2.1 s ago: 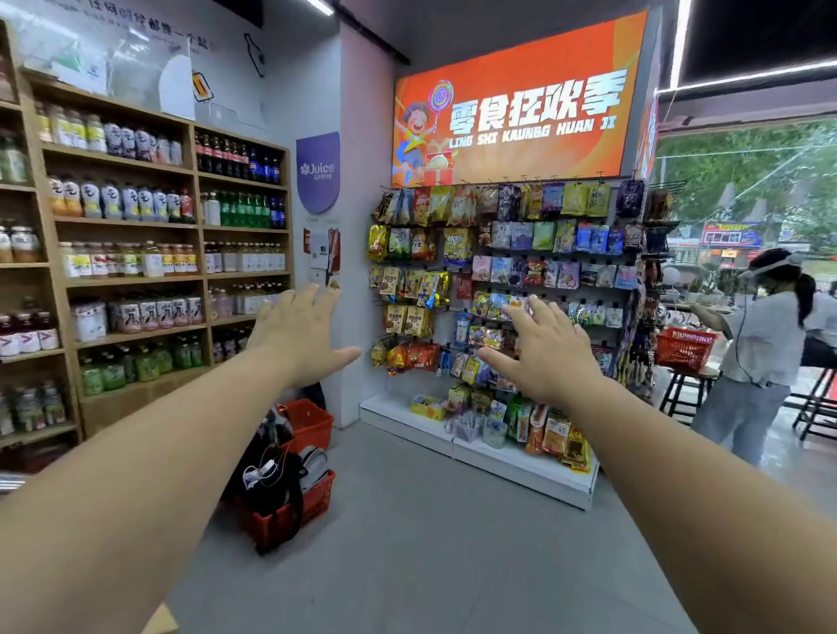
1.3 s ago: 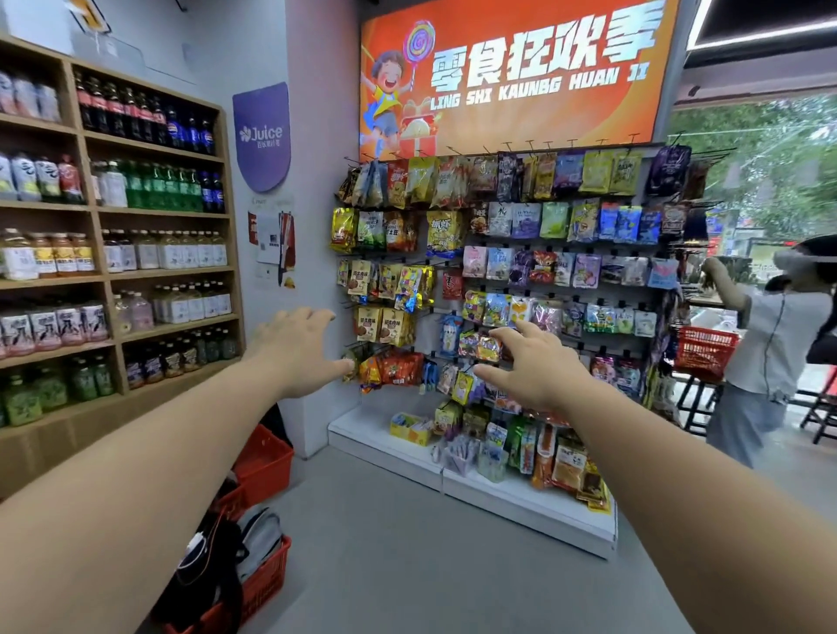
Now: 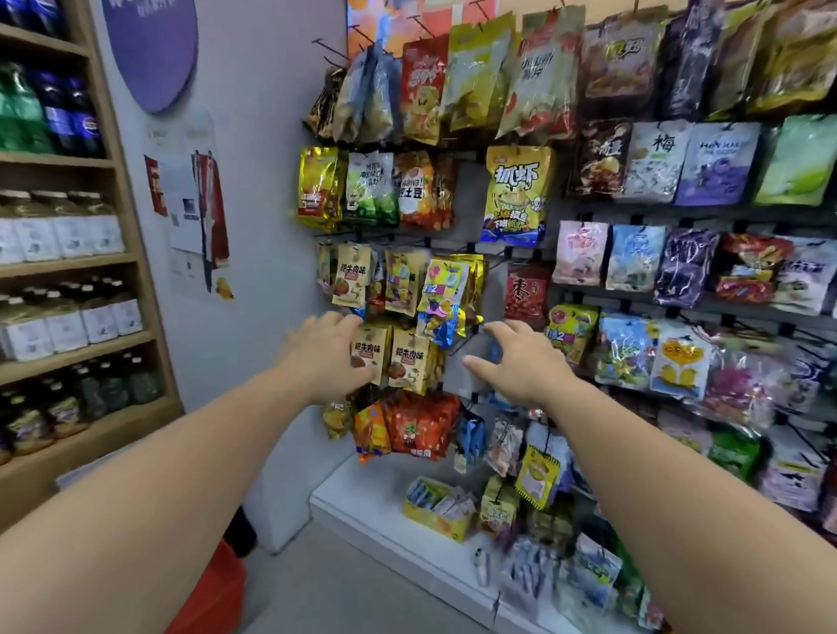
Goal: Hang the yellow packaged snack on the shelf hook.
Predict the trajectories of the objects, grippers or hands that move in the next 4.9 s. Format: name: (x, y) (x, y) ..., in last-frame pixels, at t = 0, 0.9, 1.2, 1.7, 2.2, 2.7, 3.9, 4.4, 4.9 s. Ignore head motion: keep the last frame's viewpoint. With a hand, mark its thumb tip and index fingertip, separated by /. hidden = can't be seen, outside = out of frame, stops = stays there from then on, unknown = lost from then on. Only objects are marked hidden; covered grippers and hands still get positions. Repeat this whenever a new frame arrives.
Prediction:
yellow candy packet: (443, 288) (443, 288) (443, 291) (444, 296) (408, 293) (343, 282) (303, 282) (289, 282) (286, 279)
yellow candy packet: (399, 278) (399, 278) (399, 278) (399, 278) (399, 278) (400, 281) (327, 290) (298, 290) (294, 286)
left hand: (381, 365)/(358, 316) (418, 286)/(412, 270) (428, 284)/(423, 274) (427, 278)/(424, 278) (393, 266)/(397, 274) (331, 259)/(333, 262) (301, 262)/(310, 267) (279, 267)/(284, 268) (274, 266)/(279, 267)
right hand: (460, 354)/(481, 321) (438, 282)/(455, 275) (444, 280)/(463, 276) (450, 280)/(451, 286) (415, 272)/(417, 278) (399, 268)/(399, 268) (333, 260)/(343, 274) (321, 251)/(332, 249) (323, 248)/(321, 256)

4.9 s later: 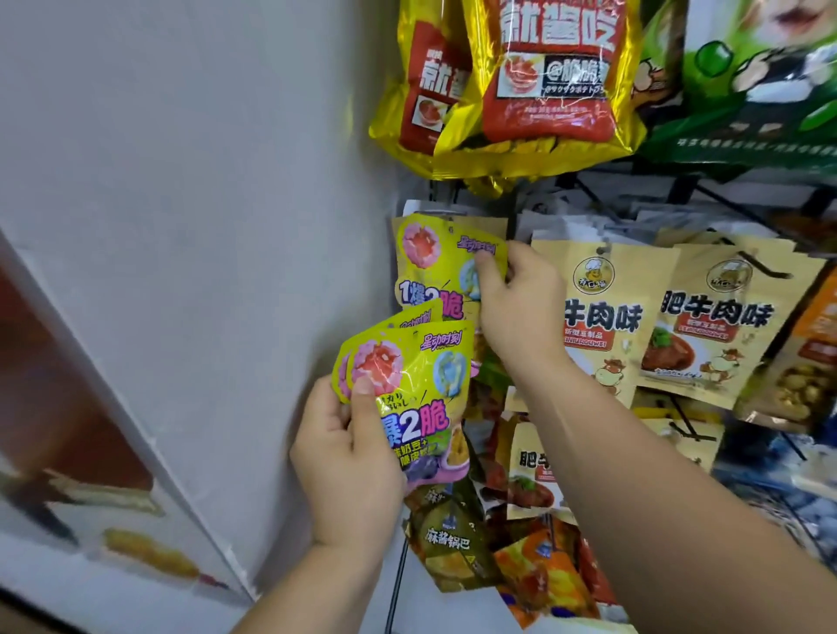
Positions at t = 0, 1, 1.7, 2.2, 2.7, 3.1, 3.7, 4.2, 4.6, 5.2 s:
yellow candy packet: (382, 386) (685, 441) outside outside outside outside outside outside outside outside
yellow candy packet: (411, 403) (686, 462) outside outside outside outside outside outside outside outside
yellow candy packet: (449, 285) outside outside outside outside outside outside outside stops
left hand: (357, 375)/(374, 372) (681, 400)/(685, 414) outside outside outside outside outside outside outside outside
right hand: (487, 252)/(490, 287) outside outside outside outside outside outside outside outside outside

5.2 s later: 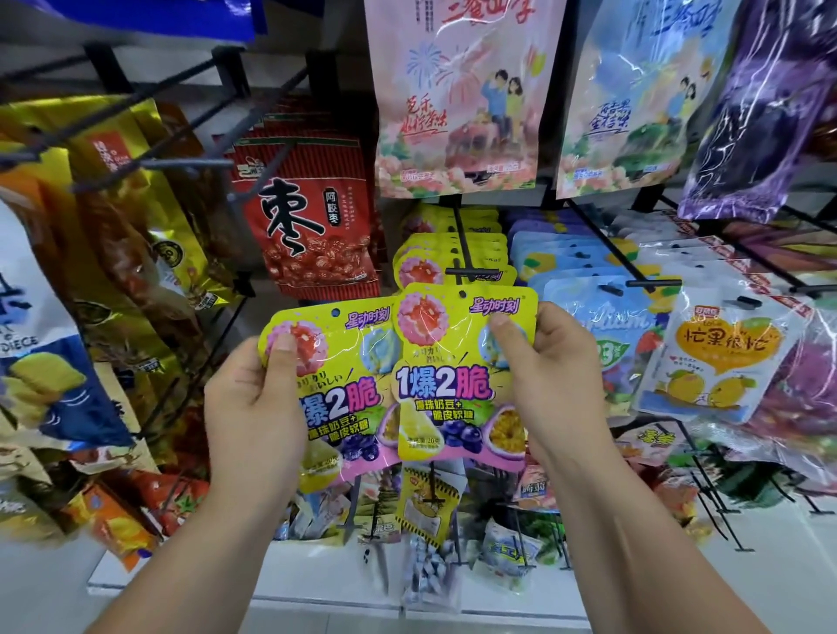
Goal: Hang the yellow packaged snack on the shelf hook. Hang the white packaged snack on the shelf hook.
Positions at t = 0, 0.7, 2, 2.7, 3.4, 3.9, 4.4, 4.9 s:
yellow candy packet: (333, 392) (355, 392) (454, 367) (446, 323) (424, 330) stops
yellow candy packet: (462, 376) (458, 332) (456, 272) hidden hidden hidden hidden hidden
white and blue chicken snack packet: (39, 346) (39, 346) (39, 346) (39, 346) (39, 346) outside outside outside
left hand: (277, 331)/(312, 351) (296, 327)/(329, 347) (408, 291)/(433, 316) (403, 316)/(396, 303) (61, 370)/(44, 363) outside outside outside
right hand: (497, 313)/(539, 355) (479, 292)/(494, 283) (505, 307)/(536, 295) (439, 383)/(436, 299) (170, 410)/(178, 369) outside/(53, 293) outside outside

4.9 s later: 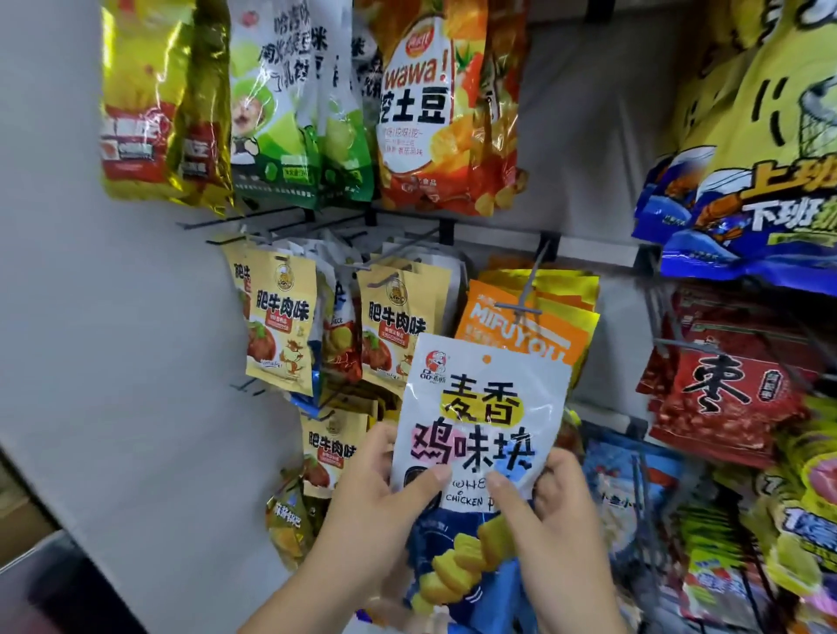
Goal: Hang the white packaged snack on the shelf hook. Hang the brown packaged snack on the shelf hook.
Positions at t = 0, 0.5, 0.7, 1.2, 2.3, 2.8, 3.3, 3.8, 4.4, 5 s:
white and blue chicken snack packet: (473, 471) (505, 271) (531, 185) (551, 147) (564, 126) (573, 132) stops
tan beef-flavor snack packet: (281, 320) (281, 320) (281, 320) (281, 320) (281, 320) (281, 320) (281, 320) (285, 320) (292, 323) (261, 338)
tan beef-flavor snack packet: (396, 329) (396, 329) (396, 329) (396, 329) (396, 329) (396, 329) (396, 329) (381, 329) (370, 339) (272, 367)
left hand: (444, 468)/(427, 441) (473, 257)/(451, 226) (504, 137)/(482, 103) (529, 71)/(508, 52) (485, 205)/(463, 160) (416, 263)/(413, 242) (325, 381)/(309, 360) (279, 334)/(253, 301) (263, 306)/(256, 296) (229, 303)/(239, 302)
right hand: (485, 474)/(506, 460) (531, 229)/(558, 220) (613, 22)/(612, 54) outside (526, 117)/(539, 36) (493, 187)/(518, 161) (392, 380)/(427, 339) (392, 312)/(436, 300) (398, 318)/(394, 321) (325, 335)/(313, 323)

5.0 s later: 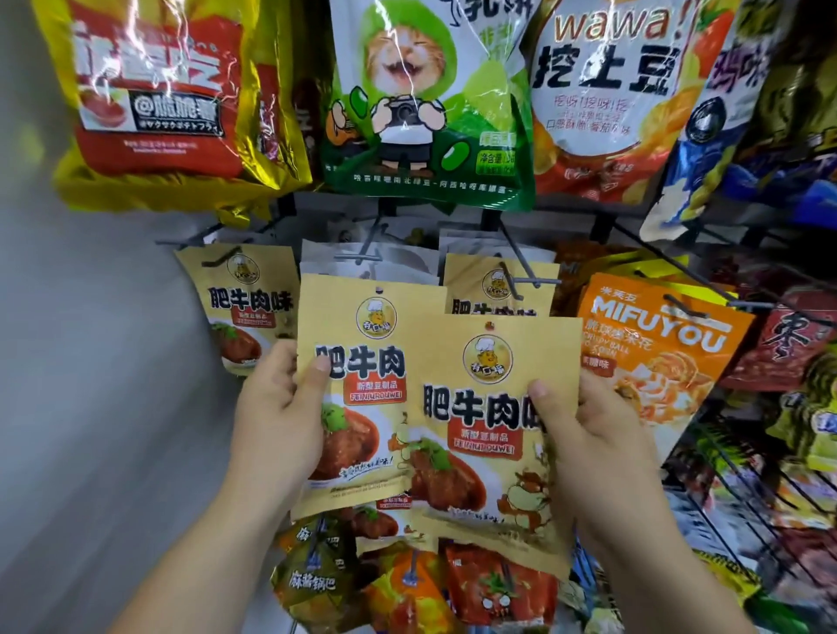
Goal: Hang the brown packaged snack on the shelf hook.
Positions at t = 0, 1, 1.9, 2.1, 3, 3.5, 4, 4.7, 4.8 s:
tan beef-flavor snack packet: (366, 392) (396, 453) (334, 466) (324, 477) (254, 543) (195, 565) (92, 531) (13, 506) (1, 509)
tan beef-flavor snack packet: (497, 298) (495, 330) (514, 382) (525, 406) (345, 562) (292, 545) (200, 507) (147, 513) (146, 515)
left hand: (316, 356)/(336, 351) (349, 402)/(362, 388) (285, 417)/(302, 408) (279, 426)/(295, 414) (248, 483)/(285, 486) (200, 497)/(207, 480) (94, 495)/(111, 491) (55, 478)/(69, 471) (55, 478)/(63, 471)
right hand: (541, 376)/(519, 364) (531, 332)/(560, 320) (550, 338)/(539, 349) (572, 352)/(555, 364) (372, 454)/(369, 471) (306, 440)/(299, 451) (237, 331)/(276, 281) (250, 285)/(246, 310) (245, 289)/(245, 317)

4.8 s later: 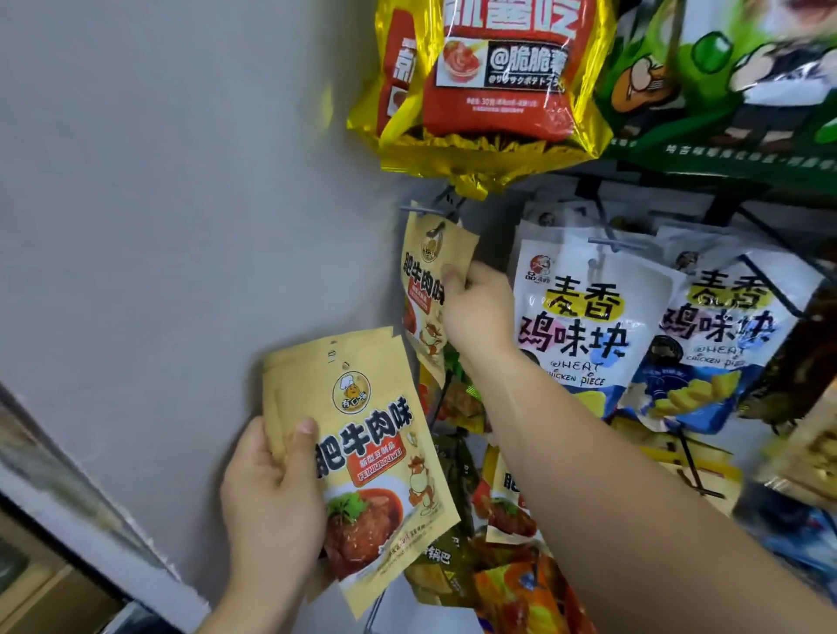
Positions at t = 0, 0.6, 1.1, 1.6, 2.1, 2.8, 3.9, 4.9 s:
tan beef-flavor snack packet: (366, 464) (352, 497) (475, 549) (647, 607) hidden hidden hidden hidden
tan beef-flavor snack packet: (432, 288) (436, 334) (602, 514) outside outside outside outside outside
tan beef-flavor snack packet: (680, 529) (680, 529) (680, 529) (680, 529) (680, 529) (663, 522) outside outside
left hand: (303, 413)/(311, 409) (299, 434)/(307, 445) (428, 463)/(448, 471) (658, 574)/(678, 565) outside/(699, 614) (588, 576)/(590, 560) (675, 609)/(683, 593) outside
right hand: (450, 264)/(443, 292) (485, 285)/(478, 325) (662, 423)/(661, 465) (776, 569)/(756, 574) (759, 628)/outside (701, 505)/(710, 508) outside outside

